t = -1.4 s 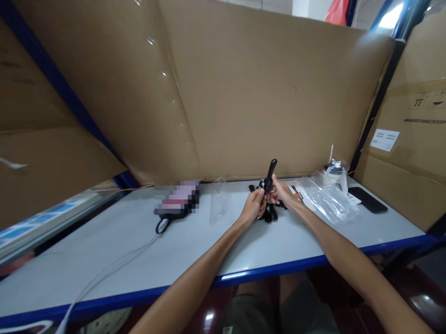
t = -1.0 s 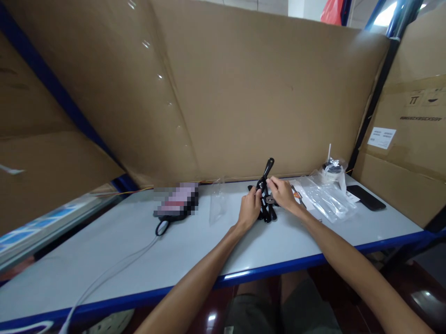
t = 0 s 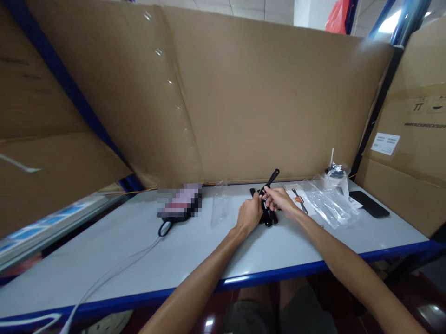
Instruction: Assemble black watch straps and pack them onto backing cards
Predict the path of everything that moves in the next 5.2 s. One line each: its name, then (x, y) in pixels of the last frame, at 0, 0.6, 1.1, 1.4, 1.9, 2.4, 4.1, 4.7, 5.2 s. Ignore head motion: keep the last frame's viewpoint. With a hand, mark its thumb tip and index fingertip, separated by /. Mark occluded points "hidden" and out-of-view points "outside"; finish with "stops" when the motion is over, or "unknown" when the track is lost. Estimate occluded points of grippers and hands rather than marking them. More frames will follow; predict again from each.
left hand: (260, 198)/(261, 201) (260, 194)/(262, 204) (260, 195)/(263, 204) (259, 196)/(263, 204) (260, 196)/(263, 205) (261, 197)/(263, 204) (258, 190)/(257, 201) (264, 189)/(262, 201) unknown
right hand: (263, 186)/(263, 198) (268, 194)/(259, 191) (269, 195)/(259, 192) (269, 195)/(259, 192) (265, 194)/(260, 192) (267, 194)/(265, 190) (270, 197)/(264, 197) (267, 190)/(268, 192) (275, 182)/(277, 184)

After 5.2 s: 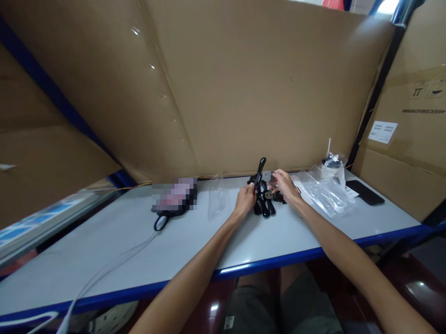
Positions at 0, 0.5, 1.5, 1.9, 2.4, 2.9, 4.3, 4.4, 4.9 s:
black watch strap: (262, 183) (262, 185) (247, 184) (242, 190) (247, 198) (247, 200) hidden hidden hidden
right hand: (272, 173)/(273, 176) (268, 178)/(269, 178) (273, 186)/(273, 187) (272, 189)/(271, 192) (274, 188)/(273, 188) (279, 182)/(278, 184) (259, 187)/(258, 189) (259, 185)/(259, 187) (284, 180)/(281, 183)

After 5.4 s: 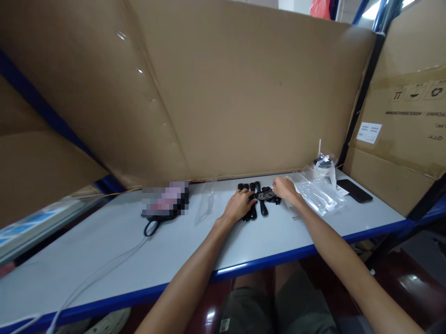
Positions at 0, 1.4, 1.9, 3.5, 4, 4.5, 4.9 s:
black watch strap: (247, 201) (247, 201) (247, 201) (247, 201) (246, 202) (236, 203) (235, 202)
black watch strap: (252, 201) (252, 201) (252, 201) (252, 201) (253, 202) (242, 203) (241, 202)
black watch strap: (261, 199) (261, 199) (261, 199) (261, 199) (259, 201) (248, 202) (247, 201)
left hand: (255, 199)/(256, 194) (238, 190)/(244, 184) (237, 190)/(243, 183) (234, 192)/(239, 183) (262, 200)/(262, 192) (250, 201)/(252, 192) (246, 192)/(248, 186)
right hand: (277, 187)/(273, 188) (265, 201)/(257, 199) (273, 182)/(267, 182) (268, 194)/(262, 196) (273, 179)/(269, 183) (276, 179)/(271, 182) (279, 179)/(274, 181)

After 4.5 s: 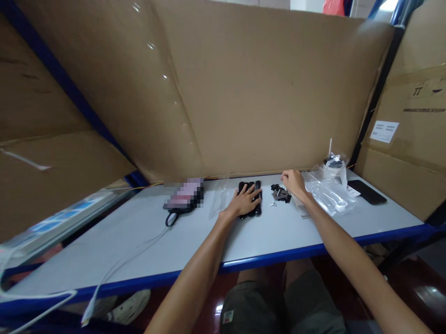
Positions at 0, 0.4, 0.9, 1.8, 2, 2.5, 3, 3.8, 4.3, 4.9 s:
left hand: (260, 199)/(261, 189) (256, 190)/(258, 184) (250, 184)/(254, 184) (247, 191)/(257, 185) (248, 190)/(257, 185) (247, 191)/(256, 186) (256, 195)/(255, 188) (255, 195)/(255, 189) (254, 194)/(254, 191) (249, 197)/(255, 191)
right hand: (286, 178)/(280, 180) (288, 178)/(283, 179) (284, 185)/(278, 184) (278, 202)/(273, 202) (277, 200)/(272, 202) (273, 194)/(271, 195) (288, 179)/(284, 180) (278, 172)/(274, 152) (283, 181)/(278, 180) (272, 191)/(267, 189)

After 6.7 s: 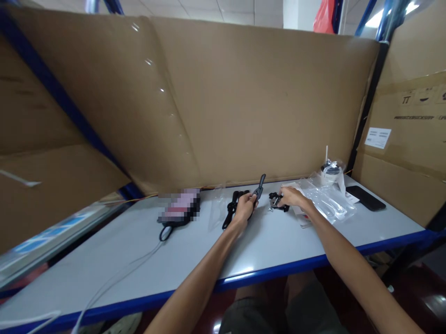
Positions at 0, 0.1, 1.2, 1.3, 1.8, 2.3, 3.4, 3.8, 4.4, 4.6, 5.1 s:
right hand: (280, 206)/(279, 200) (280, 206)/(278, 200) (264, 189)/(273, 192) (263, 190)/(271, 193) (263, 190)/(267, 192) (268, 185)/(270, 189) (273, 209)/(268, 213) (275, 211)/(271, 213) (274, 212)/(271, 213) (275, 214)/(272, 213) (279, 199)/(279, 196)

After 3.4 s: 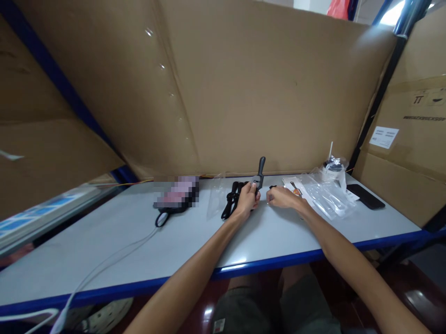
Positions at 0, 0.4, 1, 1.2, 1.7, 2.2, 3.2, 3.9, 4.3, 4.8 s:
black watch strap: (258, 182) (257, 180) (258, 181) (258, 181) (256, 181) (257, 182) (255, 181) (255, 181) (256, 181) (265, 189)
left hand: (260, 181)/(255, 190) (259, 181)/(255, 189) (259, 181)/(255, 190) (260, 181)/(255, 189) (257, 181)/(254, 190) (259, 182)/(255, 190) (257, 181)/(253, 189) (257, 181)/(253, 189) (258, 182)/(254, 189) (267, 190)/(262, 195)
right hand: (274, 203)/(268, 205) (275, 204)/(271, 206) (275, 205)/(271, 206) (274, 208)/(271, 207) (280, 193)/(279, 190) (278, 196)/(277, 190) (284, 192)/(282, 190) (289, 208)/(284, 200) (287, 200)/(288, 201) (270, 181)/(271, 183)

